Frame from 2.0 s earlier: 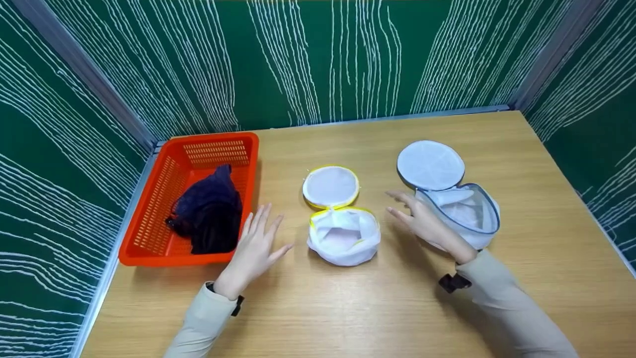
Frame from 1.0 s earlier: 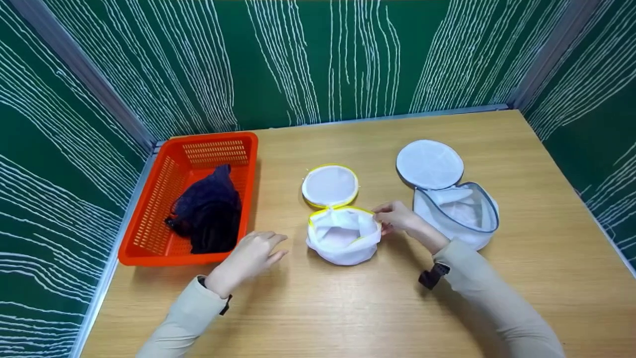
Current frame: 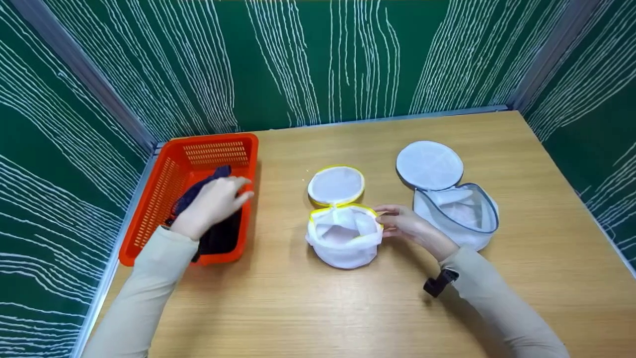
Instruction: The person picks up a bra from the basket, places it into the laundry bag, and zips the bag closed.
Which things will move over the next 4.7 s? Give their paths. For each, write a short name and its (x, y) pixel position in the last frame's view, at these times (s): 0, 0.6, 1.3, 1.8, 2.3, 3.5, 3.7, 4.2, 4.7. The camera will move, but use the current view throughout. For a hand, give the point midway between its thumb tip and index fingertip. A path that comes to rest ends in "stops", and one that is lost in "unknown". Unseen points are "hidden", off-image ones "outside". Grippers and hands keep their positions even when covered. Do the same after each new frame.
navy lace bra: (195, 194) (195, 194) (215, 193) (216, 192) (217, 192) (216, 170) (217, 166) (227, 157) (257, 157)
left hand: (265, 186) (234, 161) (224, 172) (221, 185) (219, 191) (210, 160) (209, 156) (218, 150) (248, 153)

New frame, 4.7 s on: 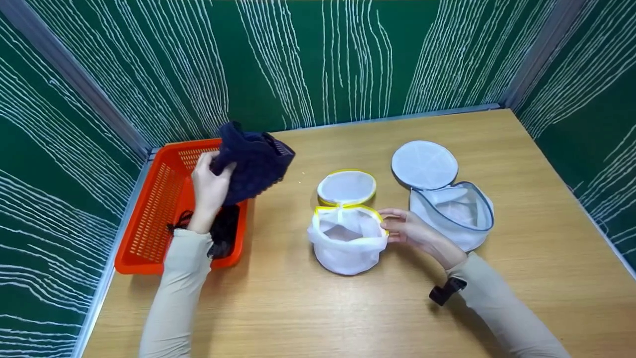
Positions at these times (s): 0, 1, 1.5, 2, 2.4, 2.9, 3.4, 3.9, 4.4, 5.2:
navy lace bra: (251, 162) (313, 181) (330, 186) (344, 208) (343, 215) (339, 221) (343, 227) stops
white mesh laundry bag with yellow zipper: (347, 236) (347, 238) (348, 244) (348, 250) (351, 250) (351, 251) (353, 252) stops
left hand: (243, 157) (301, 176) (320, 183) (333, 199) (334, 204) (334, 212) (340, 220) (347, 224) (338, 224) (333, 230)

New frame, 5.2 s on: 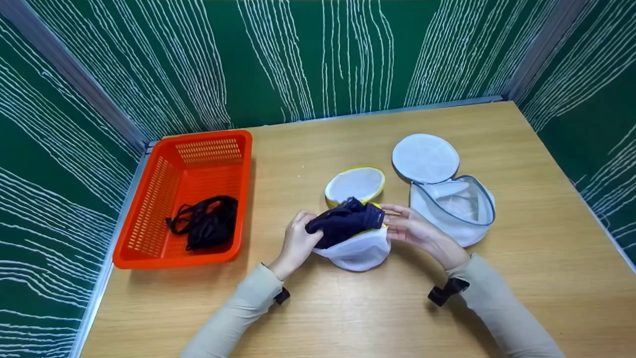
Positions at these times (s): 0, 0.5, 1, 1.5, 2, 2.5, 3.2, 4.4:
left hand: (333, 224) (330, 225) (345, 228) (343, 218) (328, 212) (324, 216) (314, 210) (316, 201)
right hand: (394, 213) (397, 215) (390, 215) (393, 212) (393, 213) (396, 212) (405, 208) (401, 200)

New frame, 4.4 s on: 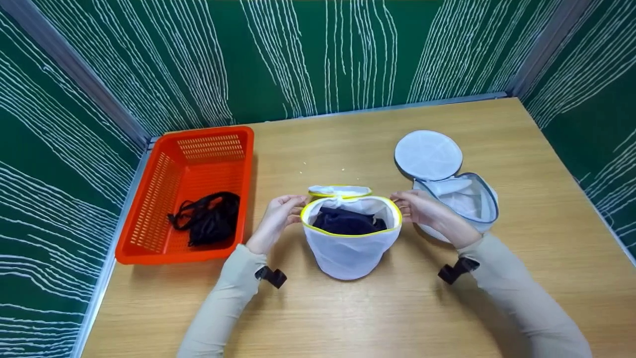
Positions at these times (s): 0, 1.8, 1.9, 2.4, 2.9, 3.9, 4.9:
left hand: (318, 197) (324, 176) (323, 172) (322, 159) (322, 166) (323, 194) (325, 212)

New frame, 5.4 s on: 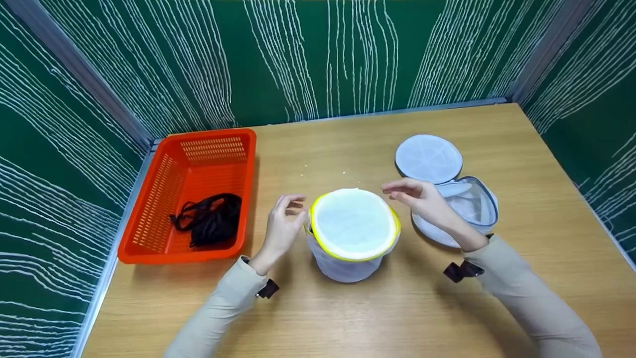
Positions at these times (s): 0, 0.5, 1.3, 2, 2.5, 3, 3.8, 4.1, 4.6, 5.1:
white mesh laundry bag with yellow zipper: (353, 235) (353, 235) (358, 236) (357, 243) (362, 250) (362, 253) (362, 256) (362, 257) (362, 255) (362, 249)
left hand: (319, 202) (329, 207) (336, 215) (341, 231) (343, 240) (346, 213) (363, 213) (361, 215) (355, 216) (344, 217)
right hand: (400, 189) (384, 182) (372, 195) (374, 208) (375, 213) (374, 216) (372, 219) (372, 220) (374, 217) (376, 209)

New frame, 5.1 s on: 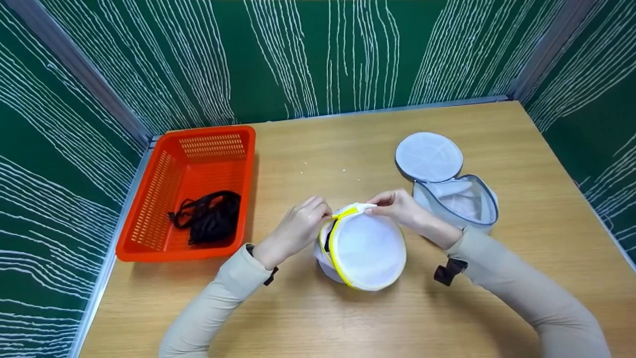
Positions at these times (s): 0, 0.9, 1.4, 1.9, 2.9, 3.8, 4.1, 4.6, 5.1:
white mesh laundry bag with yellow zipper: (362, 248) (365, 245) (366, 248) (368, 250) (373, 246) (378, 241) (378, 241) (378, 239) (373, 239)
left hand: (344, 215) (335, 227) (343, 230) (346, 228) (341, 236) (350, 257) (351, 257) (355, 261) (342, 251)
right hand: (377, 207) (382, 204) (380, 204) (365, 215) (377, 206) (399, 196) (401, 195) (403, 194) (398, 190)

